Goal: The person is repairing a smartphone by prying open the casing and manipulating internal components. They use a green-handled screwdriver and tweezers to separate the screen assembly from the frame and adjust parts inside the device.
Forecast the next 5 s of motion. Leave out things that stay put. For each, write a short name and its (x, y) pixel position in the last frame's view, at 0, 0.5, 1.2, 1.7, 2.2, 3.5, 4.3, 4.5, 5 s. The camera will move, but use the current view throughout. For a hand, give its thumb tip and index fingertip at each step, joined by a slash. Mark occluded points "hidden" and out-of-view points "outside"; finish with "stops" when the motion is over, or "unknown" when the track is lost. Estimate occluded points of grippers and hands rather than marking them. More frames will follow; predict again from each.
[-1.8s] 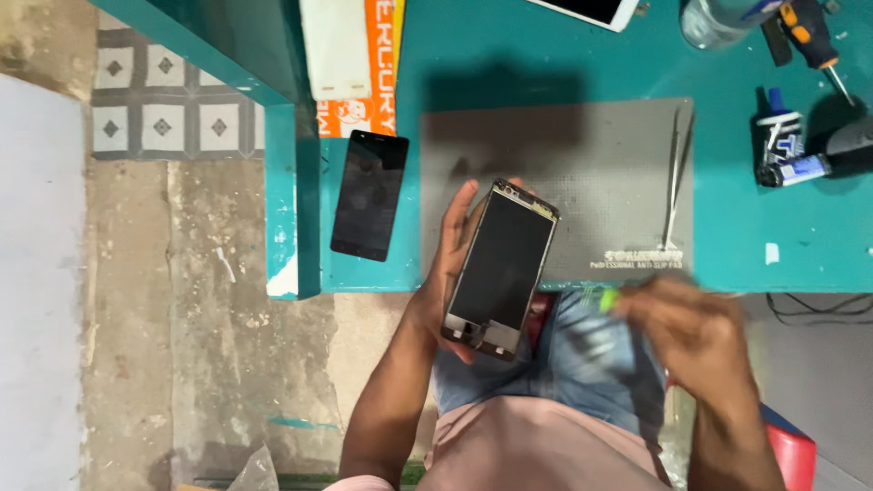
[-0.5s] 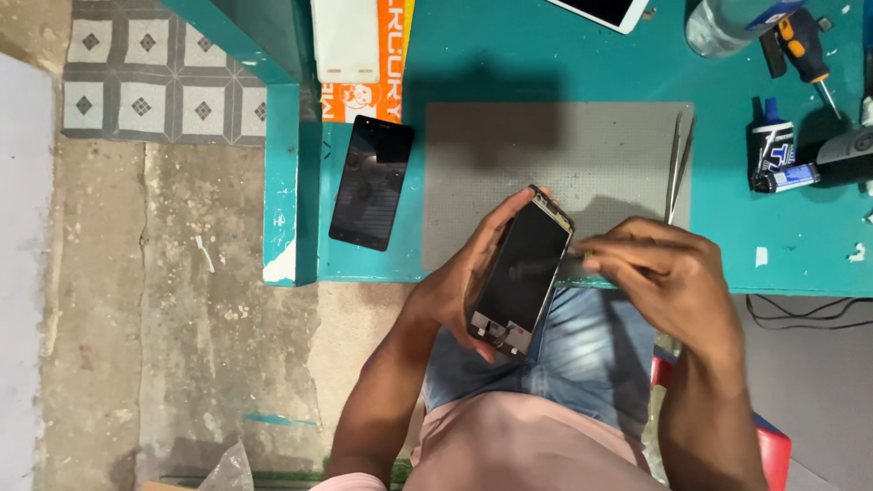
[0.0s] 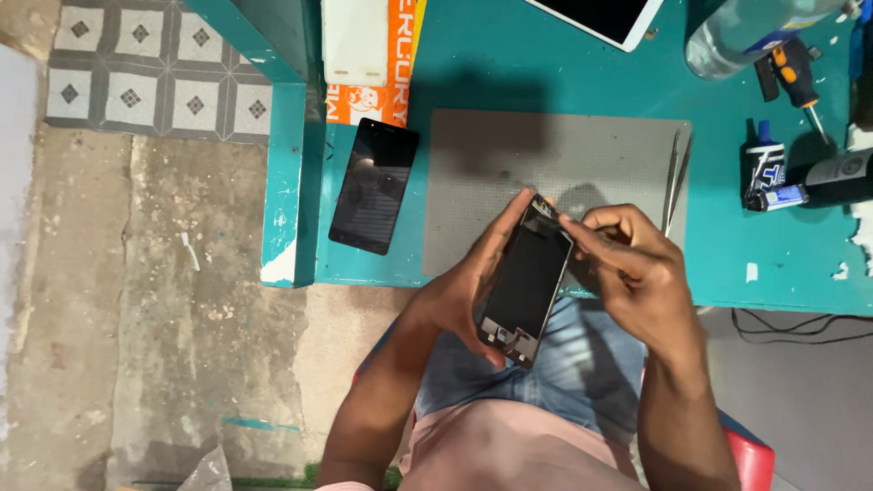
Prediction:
smartphone frame with display: (527, 280) (524, 279) (518, 280) (520, 273) (524, 272) (528, 229) (565, 217) (569, 223) (579, 219)
green and black toothbrush: (614, 254) (619, 253) (604, 225) (597, 250) (570, 311) (598, 299) (655, 272) (664, 276) (690, 257)
small flex cable piece: (506, 336) (503, 336) (491, 336) (498, 329) (502, 330) (532, 263) hidden hidden hidden
left hand: (498, 370)/(521, 196) (494, 367)/(520, 197) (482, 368)/(521, 202) (494, 361)/(520, 189) (487, 364)/(521, 192) (526, 275)/(504, 162) (521, 224)/(506, 167) (521, 219)/(513, 184) (531, 226)/(521, 204)
right hand: (594, 254)/(564, 219) (584, 238)/(583, 216) (567, 215)/(560, 200) (556, 247)/(552, 239) (532, 309)/(526, 297) (561, 282)/(564, 261) (611, 254)/(617, 240) (622, 253)/(627, 244) (662, 225)/(655, 238)

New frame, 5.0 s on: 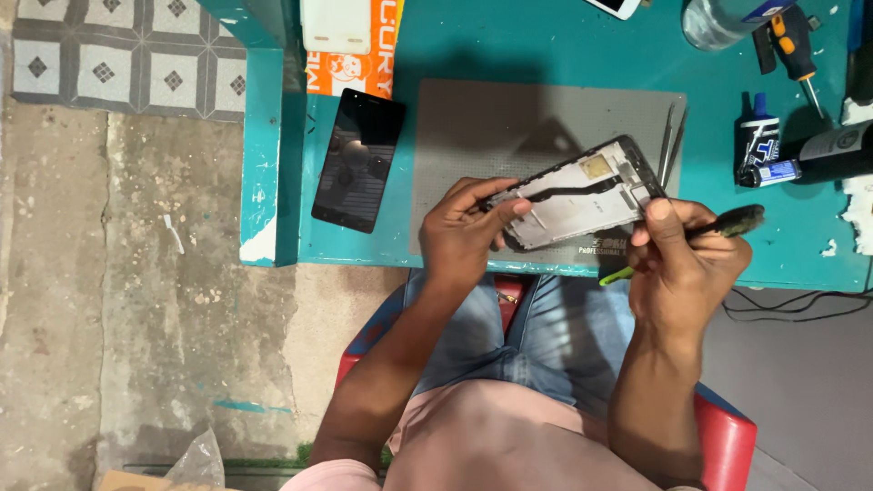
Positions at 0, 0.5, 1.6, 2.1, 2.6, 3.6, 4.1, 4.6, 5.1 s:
smartphone frame with display: (576, 196) (576, 194) (583, 245) (575, 253) (582, 244) (598, 218) (598, 227) (559, 219) (526, 222)
green and black toothbrush: (689, 236) (689, 228) (644, 336) (640, 331) (667, 314) (716, 295) (714, 307) (645, 319) (646, 305)
small flex cable piece: hidden hidden (536, 209) (523, 223) (526, 222) (497, 193) hidden hidden hidden
left hand: (526, 204)/(515, 181) (521, 206)/(516, 182) (550, 271)/(569, 237) (539, 261)/(556, 249) (550, 256)/(560, 252) (506, 227)/(499, 229) (403, 74)/outside (482, 192)/(538, 205) (478, 191)/(558, 184)
right hand: (661, 203)/(654, 216) (663, 194)/(657, 209) (603, 263)/(621, 253) (596, 264)/(616, 254) (607, 253)/(616, 254) (674, 232)/(665, 238) (668, 240)/(665, 244) (606, 277)/(608, 262) (556, 306)/(553, 274)

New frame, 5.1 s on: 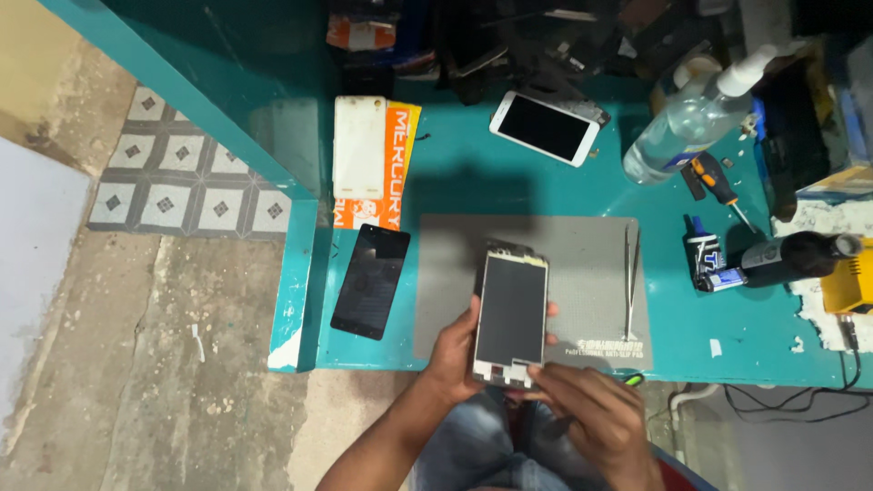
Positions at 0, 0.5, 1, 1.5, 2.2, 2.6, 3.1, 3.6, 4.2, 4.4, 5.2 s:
smartphone frame with display: (511, 316) (518, 306) (519, 297) (516, 297) (519, 308) (516, 308) (510, 304) (509, 299) (504, 299) stops
green and black toothbrush: (621, 387) (612, 340) (573, 360) (585, 369) (590, 298) (628, 280) (632, 285) (617, 324) (598, 361) (572, 382) (544, 366)
left hand: (470, 291)/(536, 285) (477, 289)/(534, 281) (475, 287)/(531, 280) (471, 288)/(525, 279) (481, 296)/(531, 292) (476, 295)/(531, 288) (471, 290)/(525, 282) (469, 292)/(519, 281) (462, 294)/(515, 279) (457, 292)/(512, 278) (451, 292)/(510, 284)
right hand: (545, 392)/(537, 360) (579, 347)/(588, 315) (544, 361)/(541, 350) (546, 363)/(546, 353) (557, 288)/(560, 274) (590, 262)/(589, 251) (595, 270)/(601, 253) (573, 322)/(569, 308) (564, 359)/(551, 346) (533, 390)/(528, 371) (513, 378)/(490, 360)

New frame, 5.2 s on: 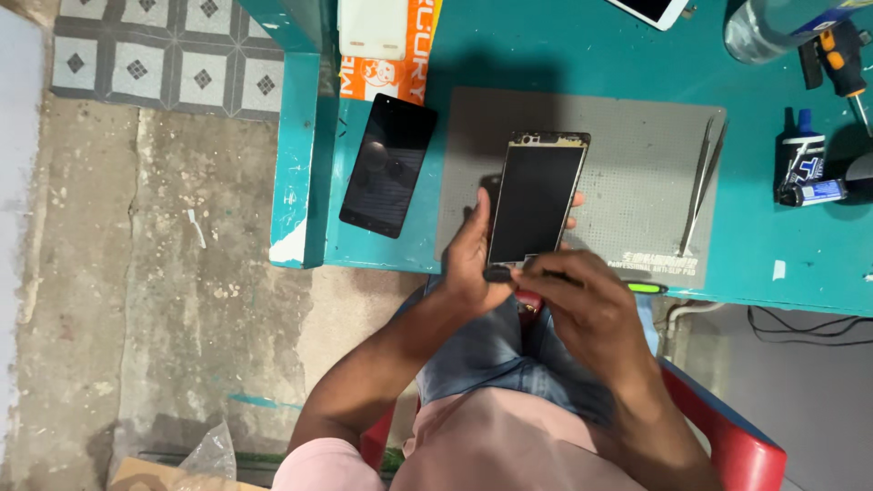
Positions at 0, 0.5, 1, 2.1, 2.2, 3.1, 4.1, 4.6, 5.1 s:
smartphone frame with display: (537, 203) (534, 200) (535, 201) (537, 205) (538, 203) (530, 204) (546, 204) (555, 211) (540, 217)
green and black toothbrush: (580, 281) (595, 279) (617, 252) (636, 253) (619, 260) (674, 224) (761, 164) stops
left hand: (477, 190)/(550, 184) (480, 189)/(549, 173) (484, 190)/(547, 175) (483, 195)/(552, 180) (483, 191)/(553, 183) (483, 195)/(548, 173) (492, 189)/(570, 180) (496, 206)/(543, 216) (561, 310)/(506, 144)
right hand: (541, 290)/(519, 270) (554, 291)/(531, 277) (597, 250)/(581, 235) (604, 260)/(585, 241) (589, 276)/(559, 254) (667, 229)/(659, 197) (531, 279)/(563, 238) (543, 284)/(580, 254) (573, 286)/(580, 269)

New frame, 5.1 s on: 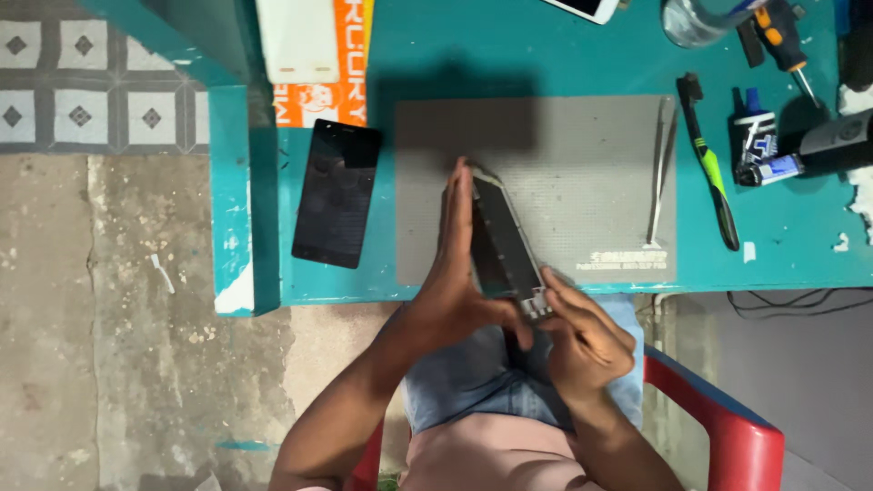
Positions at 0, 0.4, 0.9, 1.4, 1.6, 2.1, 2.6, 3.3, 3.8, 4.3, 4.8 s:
smartphone frame with display: (503, 241) (494, 251) (516, 265) (508, 247) (513, 249) (511, 251) (514, 253) (529, 238) stops
metal tweezers: (662, 172) (662, 172) (669, 172) (656, 179) (673, 204) (670, 253) (656, 261) stops
left hand: (533, 338)/(457, 173) (527, 344)/(502, 184) (562, 353)/(501, 205) (547, 335)/(490, 180) (553, 328)/(485, 178) (542, 327)/(495, 182) (545, 331)/(501, 186) (551, 317)/(530, 168) (550, 320)/(511, 154) (551, 320)/(521, 158) (545, 319)/(539, 171)
right hand: (546, 306)/(550, 290) (525, 324)/(531, 294) (621, 226)/(674, 190) (656, 215)/(682, 194) (681, 220)/(696, 209) (653, 242)/(671, 214) (641, 249)/(659, 220) (634, 257)/(653, 227) (634, 246)/(656, 216) stops

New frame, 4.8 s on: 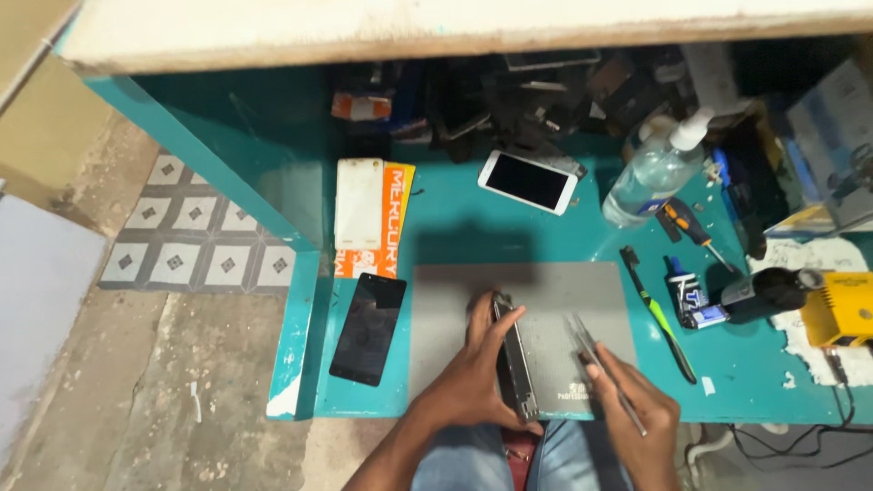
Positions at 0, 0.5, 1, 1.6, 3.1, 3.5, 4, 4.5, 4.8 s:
smartphone frame with display: (514, 360) (522, 355) (517, 356) (519, 362) (515, 373) (516, 374) stops
metal tweezers: (607, 374) (550, 378) (545, 382) (546, 379) (558, 389) stops
left hand: (535, 436)/(517, 306) (537, 430)/(527, 304) (533, 434)/(519, 299) (536, 429)/(505, 298) (537, 443)/(484, 302) (538, 442)/(488, 302) (542, 442)/(493, 307) stops
right hand: (595, 371)/(606, 343) (537, 389)/(541, 359) (530, 391)/(540, 358) (535, 393)/(546, 354) (548, 388)/(553, 365) (549, 388)/(556, 363) (552, 387)/(557, 364) (558, 391)/(564, 368) (556, 392)/(561, 370)

